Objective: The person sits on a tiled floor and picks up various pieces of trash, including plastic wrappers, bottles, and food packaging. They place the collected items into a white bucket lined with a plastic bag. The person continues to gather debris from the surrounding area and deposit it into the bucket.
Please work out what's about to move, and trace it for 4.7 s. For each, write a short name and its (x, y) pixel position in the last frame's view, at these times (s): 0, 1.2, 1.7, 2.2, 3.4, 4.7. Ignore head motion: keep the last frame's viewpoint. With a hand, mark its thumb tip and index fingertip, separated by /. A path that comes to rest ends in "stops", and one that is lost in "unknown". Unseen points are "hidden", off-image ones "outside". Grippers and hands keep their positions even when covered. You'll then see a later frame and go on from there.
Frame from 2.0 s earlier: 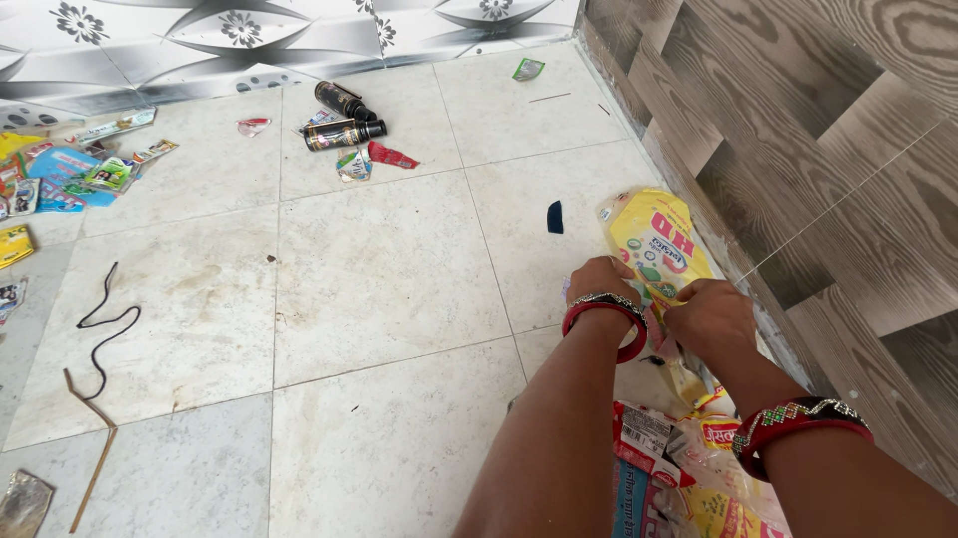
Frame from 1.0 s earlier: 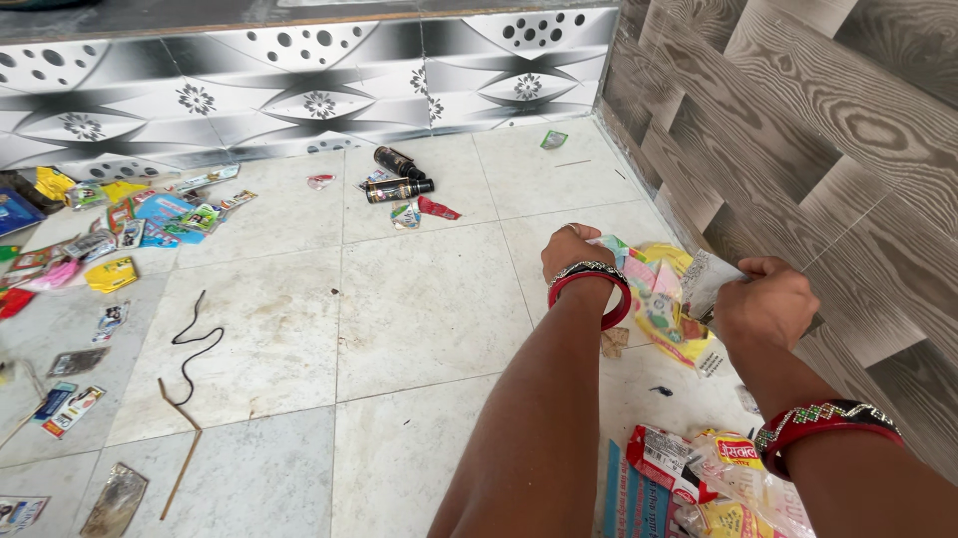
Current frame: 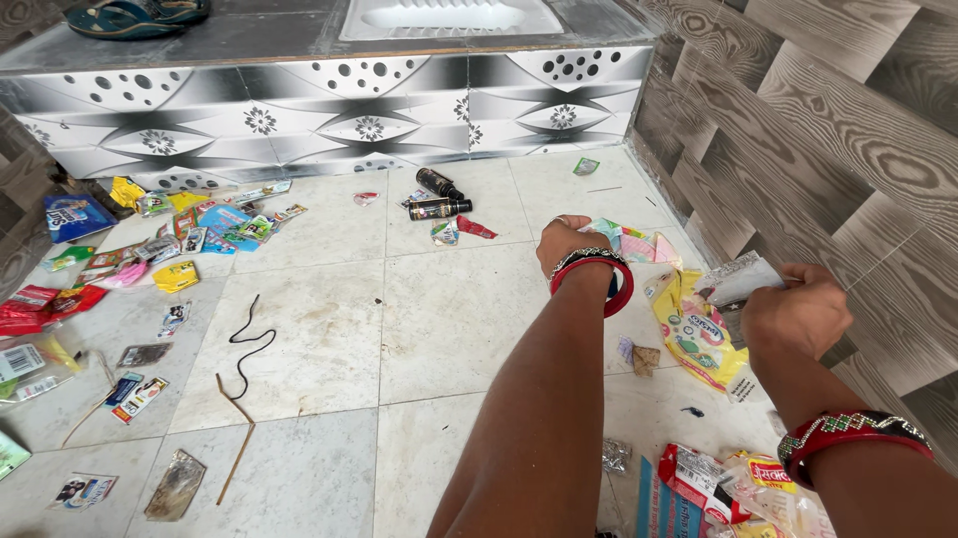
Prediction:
bunch of colorful plastic wrappers: (662, 254) (622, 212) (619, 206) (618, 215) (629, 229) (538, 190)
left hand: (595, 239)/(589, 227) (548, 201)/(540, 185) (546, 195)/(536, 181) (553, 196)/(546, 183) (598, 183)/(573, 199) (495, 184)/(477, 173)
right hand: (773, 297)/(783, 274) (753, 264)/(747, 244) (738, 254)/(717, 240) (654, 198)/(642, 242) (650, 218)/(648, 198) (586, 199)/(593, 198)

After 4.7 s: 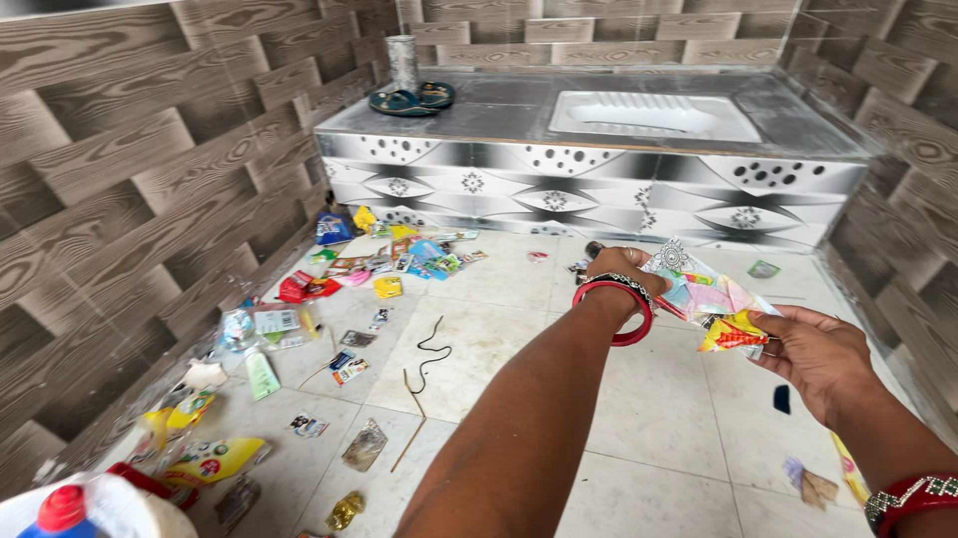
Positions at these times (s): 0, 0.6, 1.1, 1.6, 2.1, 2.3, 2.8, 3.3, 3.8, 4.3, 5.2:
bunch of colorful plastic wrappers: (707, 299) (554, 231) (417, 230) (415, 266) (460, 295) (465, 294) (415, 246) (90, 340) (7, 468) outside outside
left hand: (670, 286)/(653, 273) (506, 224)/(493, 218) (367, 236)/(353, 230) (372, 273)/(365, 263) (426, 296)/(424, 292) (431, 295)/(425, 292) (368, 252)/(367, 255) outside outside outside (169, 405)/(125, 394)
right hand: (752, 316)/(757, 316) (595, 233)/(601, 230) (453, 221)/(461, 219) (442, 255)/(447, 256) (481, 282)/(487, 281) (486, 274)/(493, 273) (432, 206)/(438, 209) (96, 282)/(124, 279) (1, 449)/(4, 412) outside (387, 282)/(386, 285)

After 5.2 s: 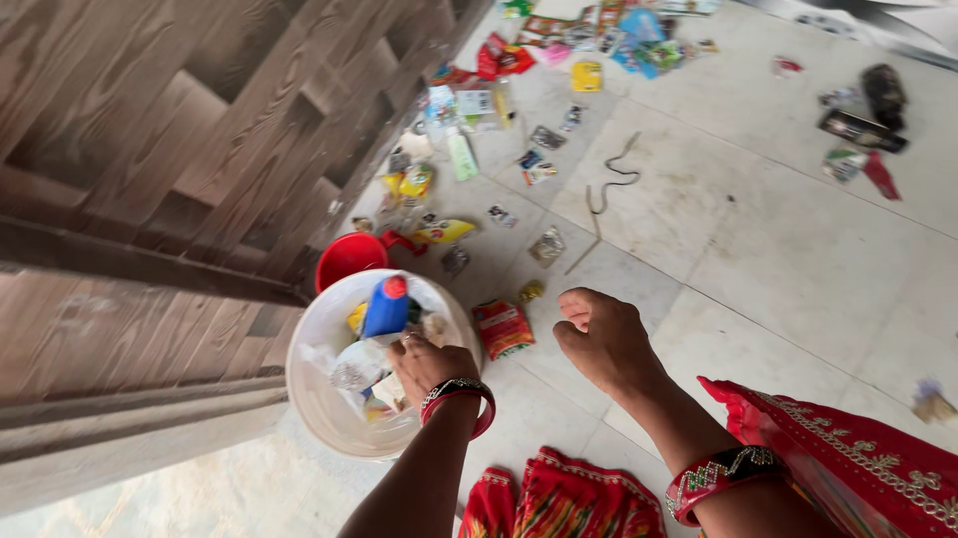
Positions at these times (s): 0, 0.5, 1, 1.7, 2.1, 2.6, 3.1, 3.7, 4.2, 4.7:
pale pink bottle with gold cap: hidden (725, 516) (725, 516) (725, 516) (725, 516) (725, 516) (725, 516) (725, 516) (725, 516) outside
left hand: (437, 350)/(415, 334) (776, 382)/(768, 357) outside/(951, 381) outside outside outside outside outside outside outside
right hand: (563, 326)/(564, 302) (832, 388)/(830, 366) outside outside outside outside outside outside outside outside

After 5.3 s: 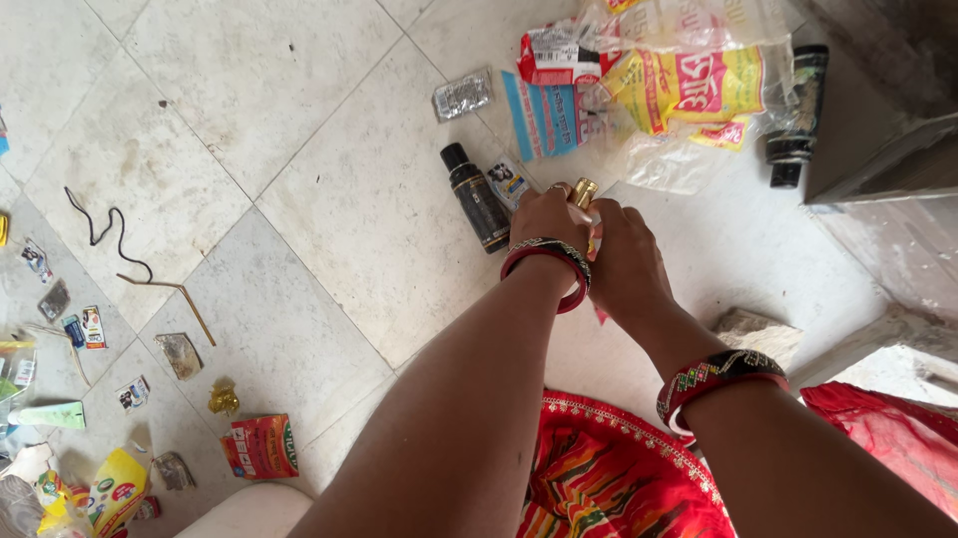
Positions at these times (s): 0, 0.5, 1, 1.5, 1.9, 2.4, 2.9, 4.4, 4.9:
pale pink bottle with gold cap: (578, 218) (594, 226) hidden hidden hidden hidden outside outside outside
left hand: (581, 217)/(573, 197) (617, 182)/(577, 142) outside unknown
right hand: (575, 254)/(592, 210) (591, 212)/(617, 157) (435, 84)/outside unknown

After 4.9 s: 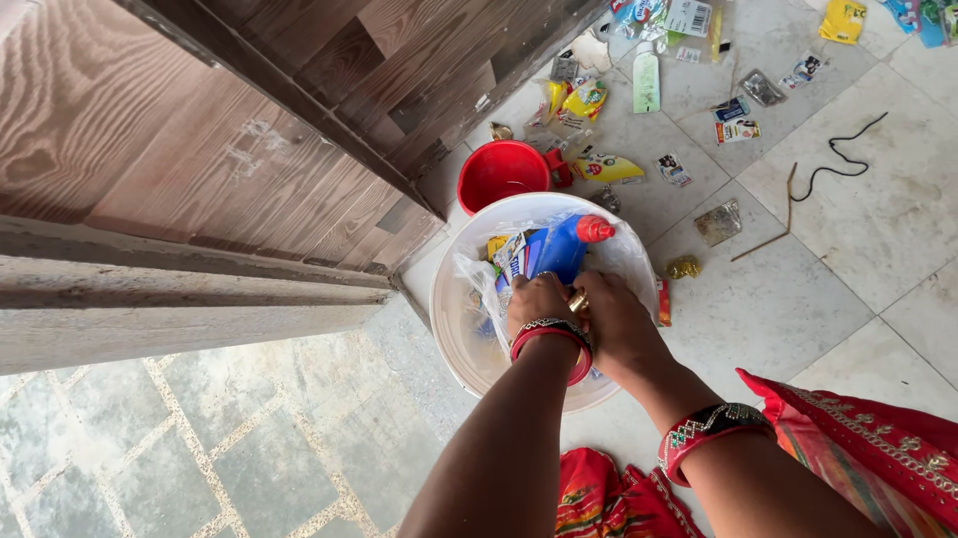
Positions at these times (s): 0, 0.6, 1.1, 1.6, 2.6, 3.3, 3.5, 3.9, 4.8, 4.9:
pale pink bottle with gold cap: (578, 308) (574, 310) (558, 344) stops
left hand: (578, 311)/(561, 296) (592, 323)/(552, 295) (768, 332)/(757, 319) outside outside outside outside outside outside outside
right hand: (574, 321)/(575, 287) (626, 323)/(633, 293) (798, 358)/(811, 331) outside outside outside outside outside outside outside

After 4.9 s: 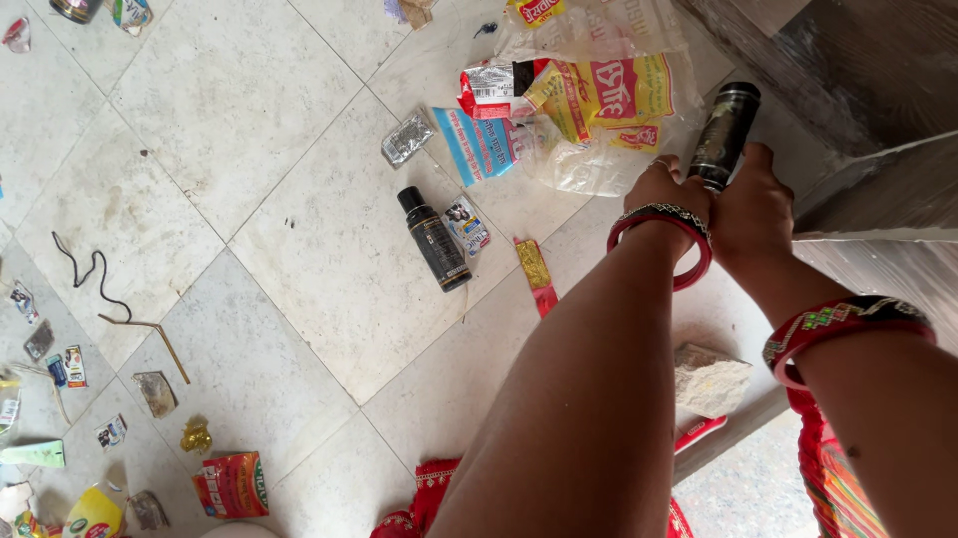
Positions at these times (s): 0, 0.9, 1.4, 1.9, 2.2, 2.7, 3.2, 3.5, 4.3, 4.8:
black bottle with patterned label: (721, 138) (683, 218) hidden hidden hidden hidden hidden hidden outside outside
left hand: (703, 183)/(673, 160) (717, 193)/(647, 190) (553, 161)/(512, 169) (94, 53)/(186, 144) outside/(17, 183) outside outside outside outside outside
right hand: (695, 190)/(746, 152) (681, 234)/(694, 204) (536, 263)/(549, 202) (207, 276)/(233, 147) (24, 285)/(40, 165) outside outside outside outside outside

